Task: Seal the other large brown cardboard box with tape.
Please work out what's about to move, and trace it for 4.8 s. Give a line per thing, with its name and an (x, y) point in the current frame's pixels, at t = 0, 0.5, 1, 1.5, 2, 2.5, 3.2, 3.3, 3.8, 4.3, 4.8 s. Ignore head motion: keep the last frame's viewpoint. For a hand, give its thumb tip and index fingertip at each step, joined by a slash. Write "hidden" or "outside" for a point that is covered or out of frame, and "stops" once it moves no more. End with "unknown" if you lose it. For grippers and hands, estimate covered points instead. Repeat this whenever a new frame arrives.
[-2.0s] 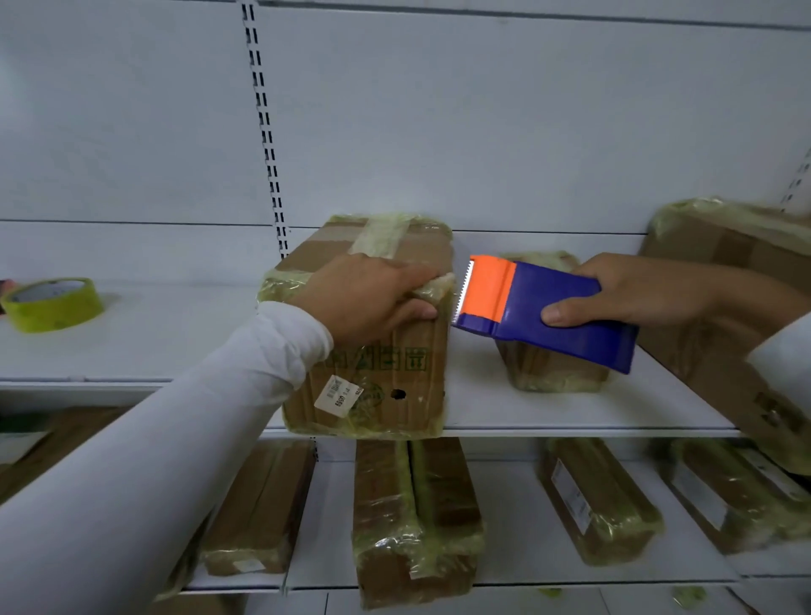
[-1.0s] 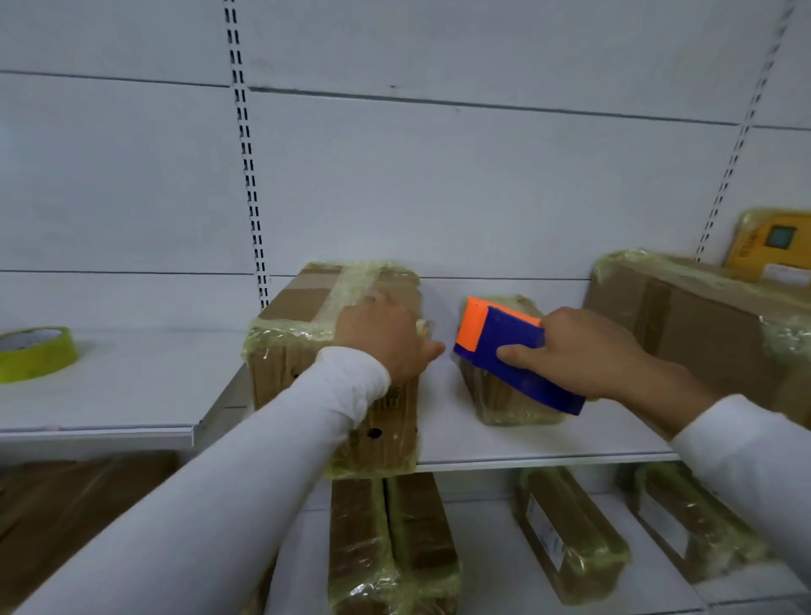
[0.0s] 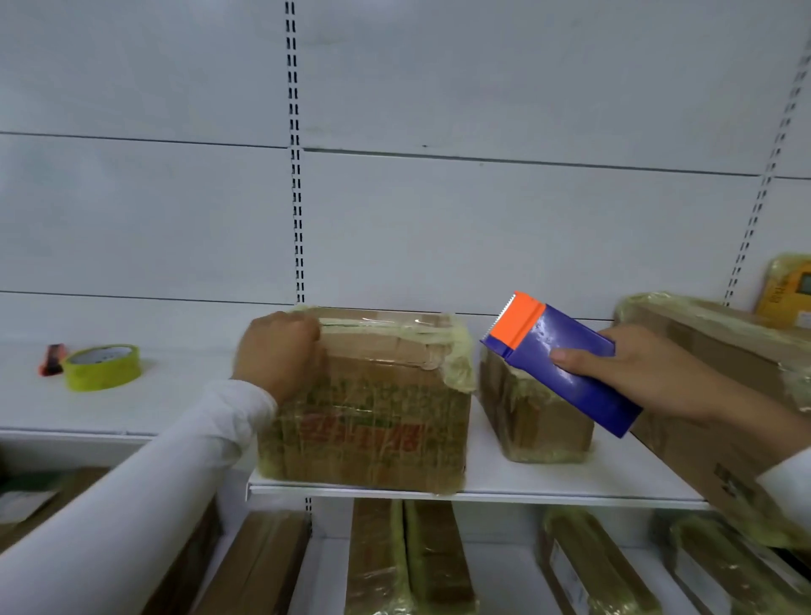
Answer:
blue and orange tape dispenser: (560, 361) (573, 376) (507, 393) (439, 387) (392, 387) (465, 371) (457, 372) (455, 367) (466, 374) (516, 384) (577, 386)
brown cardboard box with holes and green print: (367, 399) (377, 391) (378, 411) (371, 413) (371, 413) (371, 413) (374, 397) (374, 392) (377, 393) (385, 391) (388, 389)
left hand: (333, 342)/(325, 343) (458, 385)/(440, 375) (324, 396)/(354, 364) (339, 358)/(354, 333) (314, 348)/(324, 359) (292, 363)/(295, 373) (330, 375)/(333, 341) (339, 361)/(338, 312) (362, 361)/(373, 351) (421, 383)/(413, 336) (438, 382)/(449, 346)
right hand: (556, 353)/(580, 378) (571, 371)/(595, 400) (495, 389)/(520, 407) (438, 390)/(452, 396) (392, 386)/(407, 396) (454, 361)/(484, 378) (438, 367)/(471, 383) (438, 365)/(470, 381) (465, 367)/(484, 381) (510, 386)/(524, 397) (564, 388)/(587, 403)

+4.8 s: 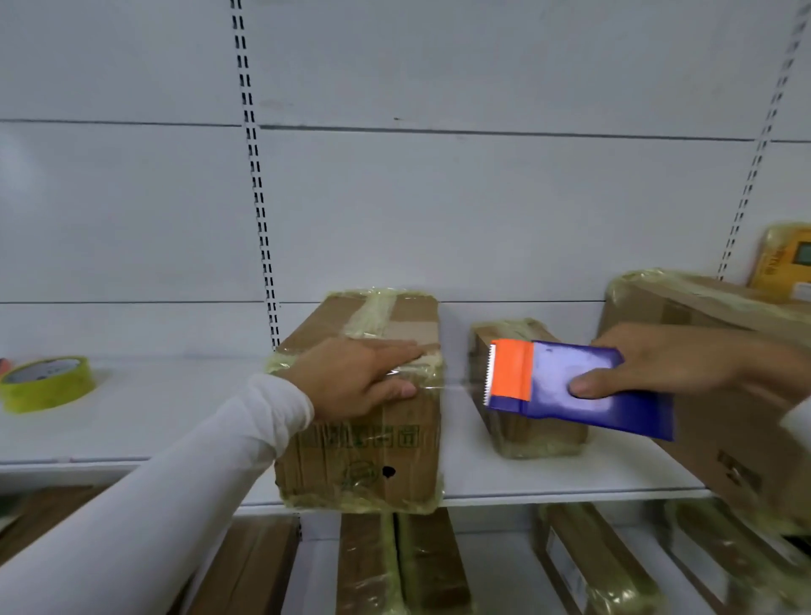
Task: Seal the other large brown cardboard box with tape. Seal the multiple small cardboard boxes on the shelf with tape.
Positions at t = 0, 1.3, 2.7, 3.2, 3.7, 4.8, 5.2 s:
blue and orange tape dispenser: (577, 385) (577, 386) outside outside outside outside outside
left hand: (420, 386)/(431, 344) (454, 362)/(430, 353) outside outside outside outside outside
right hand: (562, 389)/(588, 402) (564, 378)/(602, 395) unknown

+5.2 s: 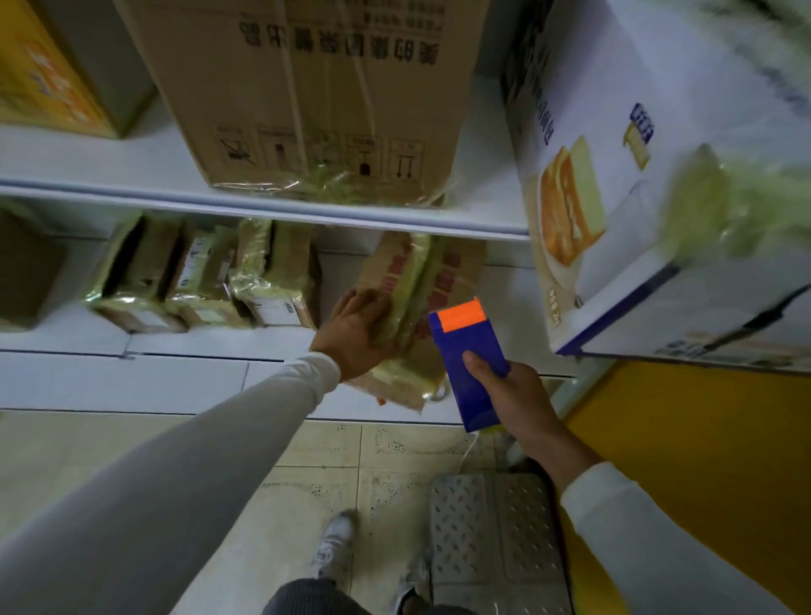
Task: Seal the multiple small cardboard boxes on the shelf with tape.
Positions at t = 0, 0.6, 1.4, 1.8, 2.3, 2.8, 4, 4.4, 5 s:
blue and orange tape dispenser: (471, 364) (464, 387) (470, 342) (452, 345) (468, 320) (466, 290) (438, 308) (424, 320) (500, 361)
brown cardboard box with red lettering: (408, 317) (432, 332) (418, 303) (418, 303) (418, 303) (418, 303) (404, 315) (397, 316) (396, 321)
left hand: (398, 344)/(388, 300) (386, 306)/(405, 274) (400, 303)/(404, 284) (394, 317)/(408, 312) (334, 294)/(340, 304) (318, 284)/(319, 296) (332, 287)/(326, 296) (368, 293)/(373, 266) (376, 293)/(379, 264)
right hand: (466, 354)/(468, 375) (458, 381)/(452, 394) (468, 344)/(465, 348) (451, 354)/(460, 351) (469, 330)/(469, 324) (460, 297)/(465, 296) (424, 306)/(440, 327) (402, 315)/(427, 332) (498, 362)/(513, 375)

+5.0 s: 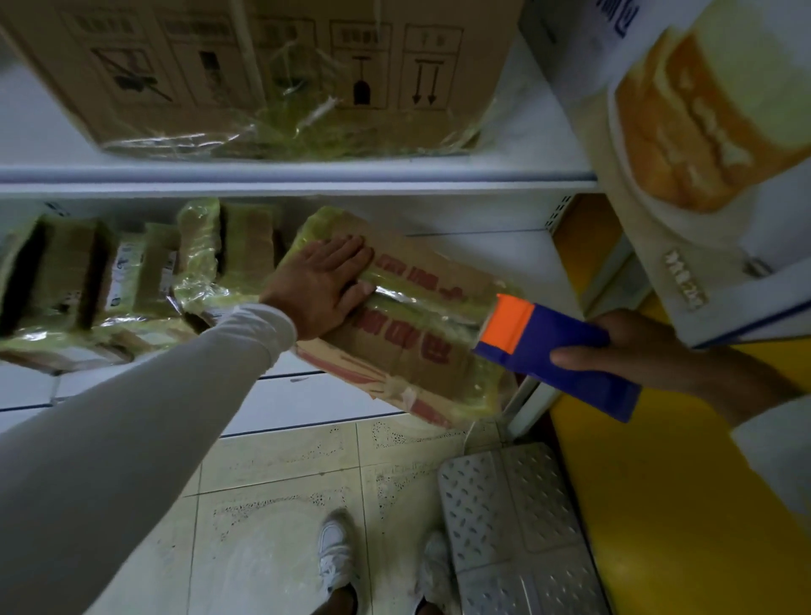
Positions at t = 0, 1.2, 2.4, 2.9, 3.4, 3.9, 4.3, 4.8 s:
blue and orange tape dispenser: (558, 354) (536, 383) (564, 497) (507, 451) (447, 455) (455, 463) (458, 454) (576, 391)
brown cardboard box with red lettering: (399, 314) (385, 294) (453, 303) (445, 302) stops
left hand: (370, 283)/(365, 247) (467, 350)/(455, 272) (465, 386)/(490, 314) (411, 380)/(415, 341) (358, 395)/(388, 397) (371, 411)/(390, 401) (377, 407)/(394, 410) (353, 370)/(363, 376)
right hand: (559, 357)/(574, 369) (526, 383)/(558, 393) (551, 500)/(579, 519) (514, 472)/(510, 462) (454, 473)/(446, 449) (460, 480)/(450, 454) (462, 469)/(457, 452) (582, 402)/(599, 401)

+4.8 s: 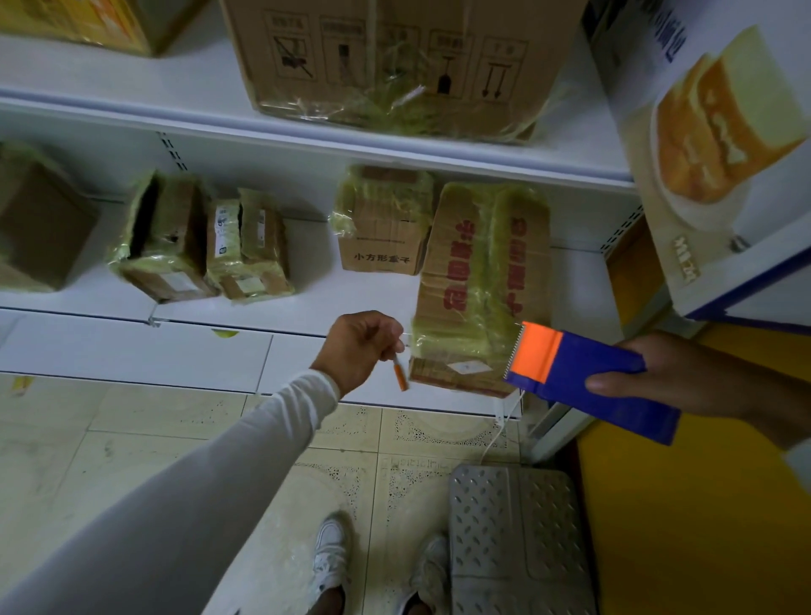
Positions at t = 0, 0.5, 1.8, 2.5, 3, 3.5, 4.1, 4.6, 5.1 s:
blue and orange tape dispenser: (590, 379) (568, 373) (649, 414) (613, 433) (618, 424) (587, 428) (657, 441) (647, 448) (604, 435)
brown cardboard box with red lettering: (483, 287) (490, 280) (504, 278) (504, 287) (499, 301) (488, 311) (513, 319) (528, 302) (538, 288)
left hand: (392, 331)/(401, 338) (438, 343)/(441, 307) (510, 353)/(489, 302) (529, 384)/(535, 325) (511, 389)/(525, 342) (409, 313)/(438, 288) (498, 341)/(532, 324) (551, 396)/(538, 335) (492, 356)/(514, 310)
right hand: (592, 385)/(613, 397) (561, 373)/(584, 392) (631, 412)/(667, 435) (598, 418)/(635, 442) (612, 423)/(643, 452) (583, 430)/(616, 463) (651, 438)/(690, 491) (641, 446)/(684, 484) (603, 437)/(622, 466)

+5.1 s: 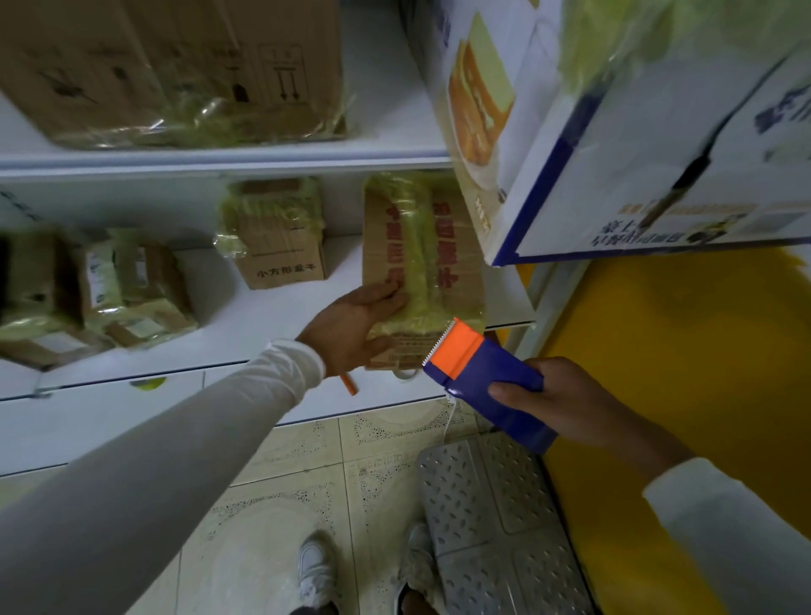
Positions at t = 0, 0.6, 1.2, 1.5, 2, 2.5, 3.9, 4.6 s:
blue and orange tape dispenser: (490, 384) (402, 391) (516, 338) (506, 327) (490, 326) (484, 327) (539, 374) (518, 363)
brown cardboard box with red lettering: (421, 266) (413, 264) (413, 264) (413, 264) (412, 260) (417, 255) (413, 260) (457, 256)
left hand: (394, 339)/(405, 292) (346, 349)/(364, 349) (336, 321)/(346, 327) (343, 317)/(355, 322) (371, 315)/(376, 285) (414, 318)/(428, 274) (475, 326)/(459, 287) (459, 301)/(449, 267)
right hand: (490, 386)/(510, 407) (402, 400)/(405, 394) (512, 341)/(541, 348) (499, 327)/(525, 338) (485, 329)/(506, 342) (474, 333)/(493, 343) (527, 368)/(567, 388) (514, 362)/(537, 382)

